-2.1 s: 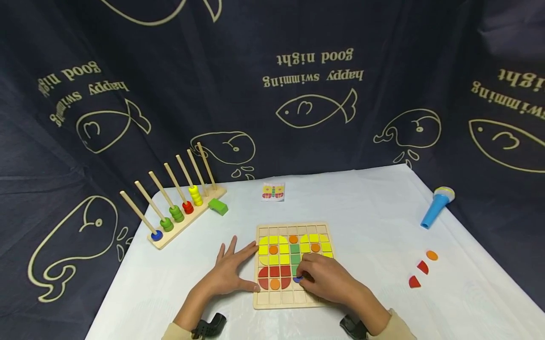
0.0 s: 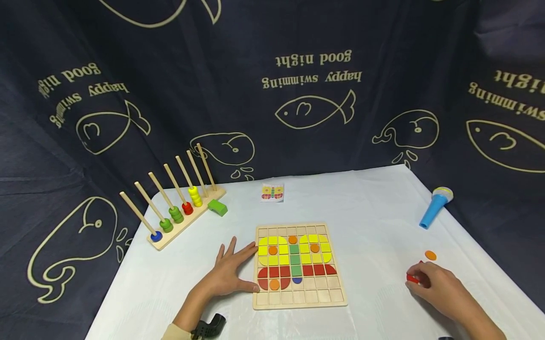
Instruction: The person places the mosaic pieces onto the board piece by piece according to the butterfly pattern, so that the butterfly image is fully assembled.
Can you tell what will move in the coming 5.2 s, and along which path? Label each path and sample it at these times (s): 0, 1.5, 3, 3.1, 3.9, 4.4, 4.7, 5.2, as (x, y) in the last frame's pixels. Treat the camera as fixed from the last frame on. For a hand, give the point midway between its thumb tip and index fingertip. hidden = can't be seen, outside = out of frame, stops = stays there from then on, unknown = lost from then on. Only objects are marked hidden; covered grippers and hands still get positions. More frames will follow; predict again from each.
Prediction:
red quarter-circle mosaic piece: (412, 279) (346, 272) (310, 281) stops
right hand: (410, 284) (343, 278) (311, 284) (315, 281) (388, 256) (421, 257) stops

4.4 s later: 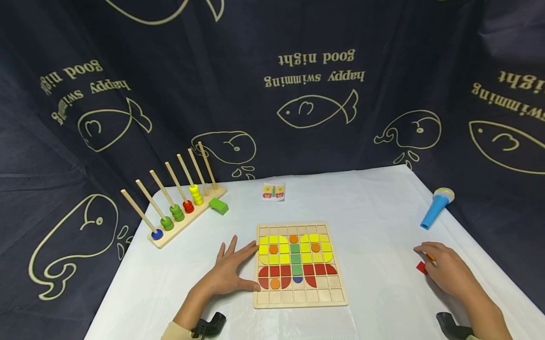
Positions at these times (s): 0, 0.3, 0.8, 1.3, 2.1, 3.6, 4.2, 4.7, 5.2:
orange round mosaic piece: (431, 257) (430, 257) (423, 258) (410, 258) (372, 262) (322, 281) stops
right hand: (422, 257) (425, 261) (422, 260) (408, 260) (368, 265) (324, 287) (381, 263) (423, 269) (410, 273)

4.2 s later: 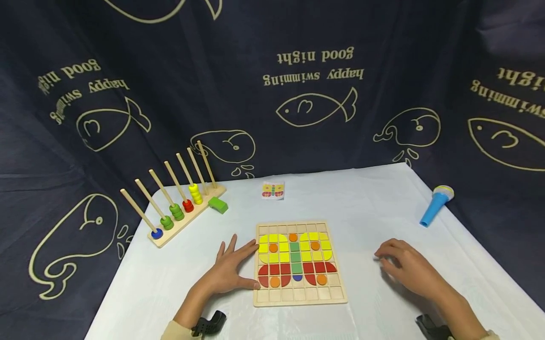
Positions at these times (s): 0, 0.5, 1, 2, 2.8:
red quarter-circle mosaic piece: (420, 265) (420, 266) (411, 265) (356, 266) (333, 275)
right hand: (381, 261) (422, 267) (409, 271) (354, 273) (331, 281)

